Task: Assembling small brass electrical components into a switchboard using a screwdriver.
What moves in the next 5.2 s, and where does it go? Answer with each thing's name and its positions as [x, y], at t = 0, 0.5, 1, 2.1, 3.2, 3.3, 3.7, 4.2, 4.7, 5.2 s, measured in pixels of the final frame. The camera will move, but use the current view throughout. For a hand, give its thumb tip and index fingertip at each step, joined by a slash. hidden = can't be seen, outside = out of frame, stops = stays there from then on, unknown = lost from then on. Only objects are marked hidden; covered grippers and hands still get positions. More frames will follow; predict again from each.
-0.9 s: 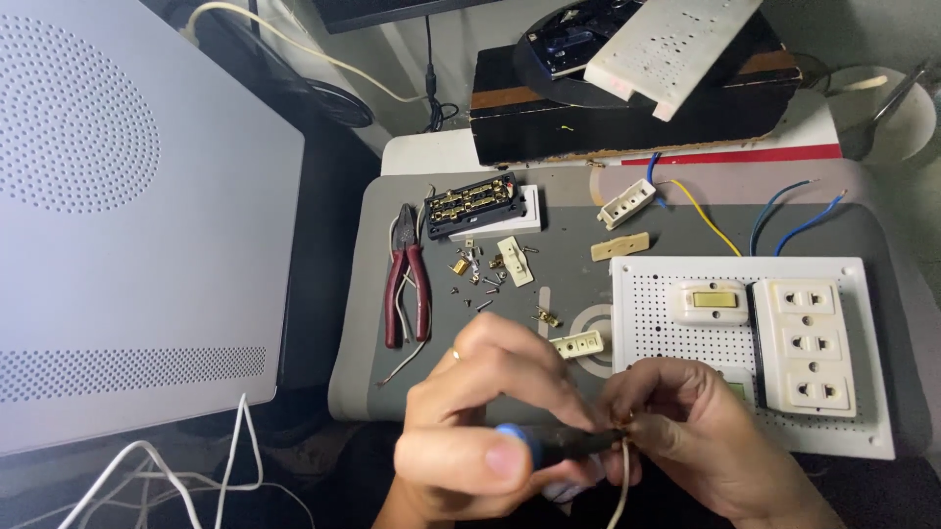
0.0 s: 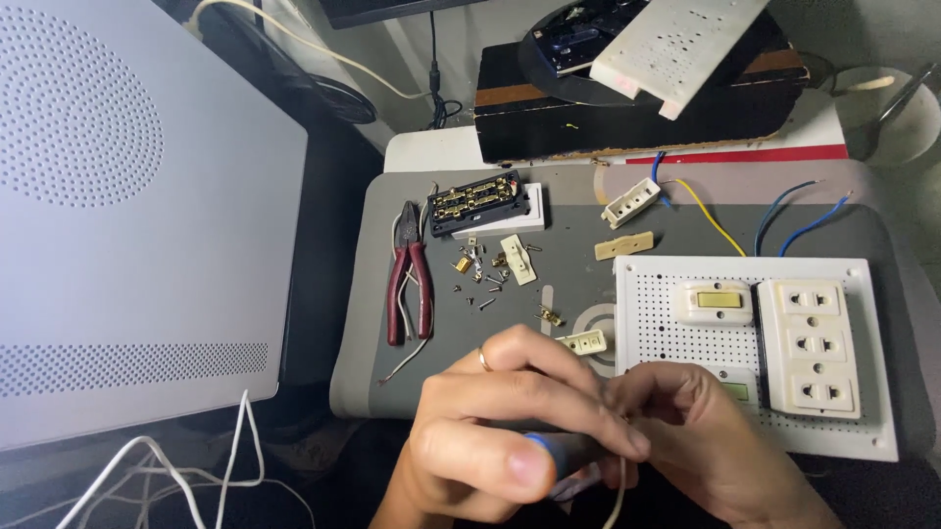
black screwdriver with blue cap: [562, 448] [551, 445] [569, 412] [611, 368] [531, 315] [535, 324] [498, 346] [496, 427] [538, 433] [565, 430]
brass terminal with white wire: [622, 473] [624, 444] [619, 440] [664, 365] [577, 330] [580, 338] [541, 310] [533, 344] [561, 349] [579, 348]
cream plastic socket housing: [582, 342] [582, 342] [582, 342] hidden [572, 343] [576, 348] [607, 344] [586, 366] [566, 396] hidden
left hand: [579, 480]/[538, 475] [597, 503]/[532, 460] [593, 442]/[540, 415] [634, 373]/[630, 361] [568, 341]/[524, 335] [573, 347]/[531, 344] [529, 331]/[528, 321] [527, 361]/[509, 336] [539, 341]/[532, 334] [558, 352]/[550, 334]
right hand: [622, 428]/[621, 428] [630, 430]/[618, 423] [625, 413]/[619, 410] [662, 381]/[681, 370] [601, 357]/[592, 317] [610, 347]/[593, 326] [633, 363]/[622, 335] [637, 387]/[606, 351] [618, 424]/[584, 385] [605, 449]/[569, 399]

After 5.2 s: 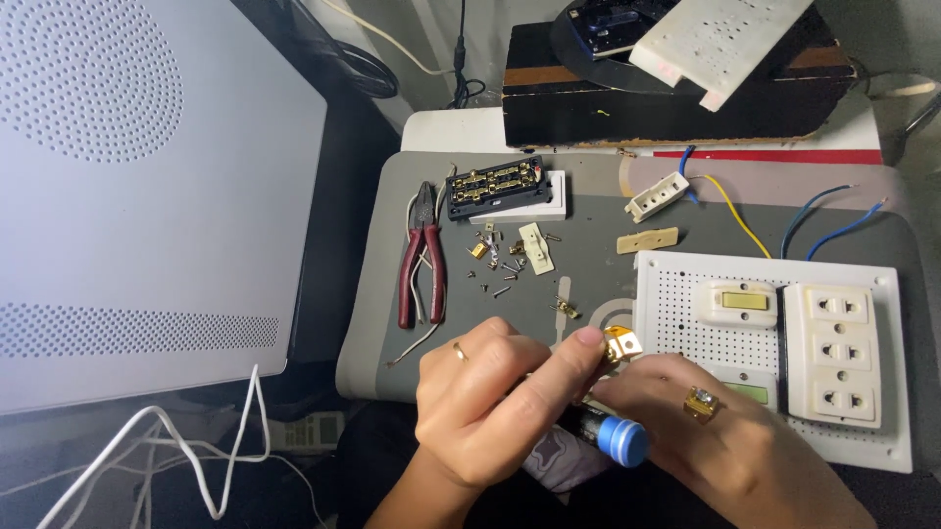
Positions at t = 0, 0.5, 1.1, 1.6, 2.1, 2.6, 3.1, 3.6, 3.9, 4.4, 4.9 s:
black screwdriver with blue cap: [600, 429] [635, 496] [597, 521] [546, 520] [499, 519] hidden hidden hidden [539, 379] [509, 396] [511, 456]
brass terminal with white wire: [619, 345] [657, 407] [632, 465] [604, 477] [550, 474] [511, 519] [459, 506] [540, 431] [470, 450] [452, 452] [463, 468]
cream plastic socket housing: hidden hidden hidden [591, 423] [584, 433] [568, 414] [558, 437] [594, 405] [650, 354] [671, 341] [669, 355]
left hand: [593, 347]/[590, 329] [606, 418]/[628, 379] [608, 440]/[599, 435] [593, 456]/[578, 443] [554, 449]/[552, 455] [546, 441]/[516, 477] [484, 500]/[441, 511] [543, 465]/[517, 460] [607, 349]/[606, 319] [575, 328]/[601, 331] [592, 405]/[623, 393]
right hand: [628, 448]/[593, 395] [632, 432]/[621, 415] [602, 457]/[586, 460] [595, 457]/[587, 423] [602, 464]/[577, 425] [591, 464]/[581, 434] [580, 475]/[577, 457] [600, 437]/[622, 418] [658, 390]/[675, 381] [674, 367]/[725, 365] [671, 394]/[725, 397]

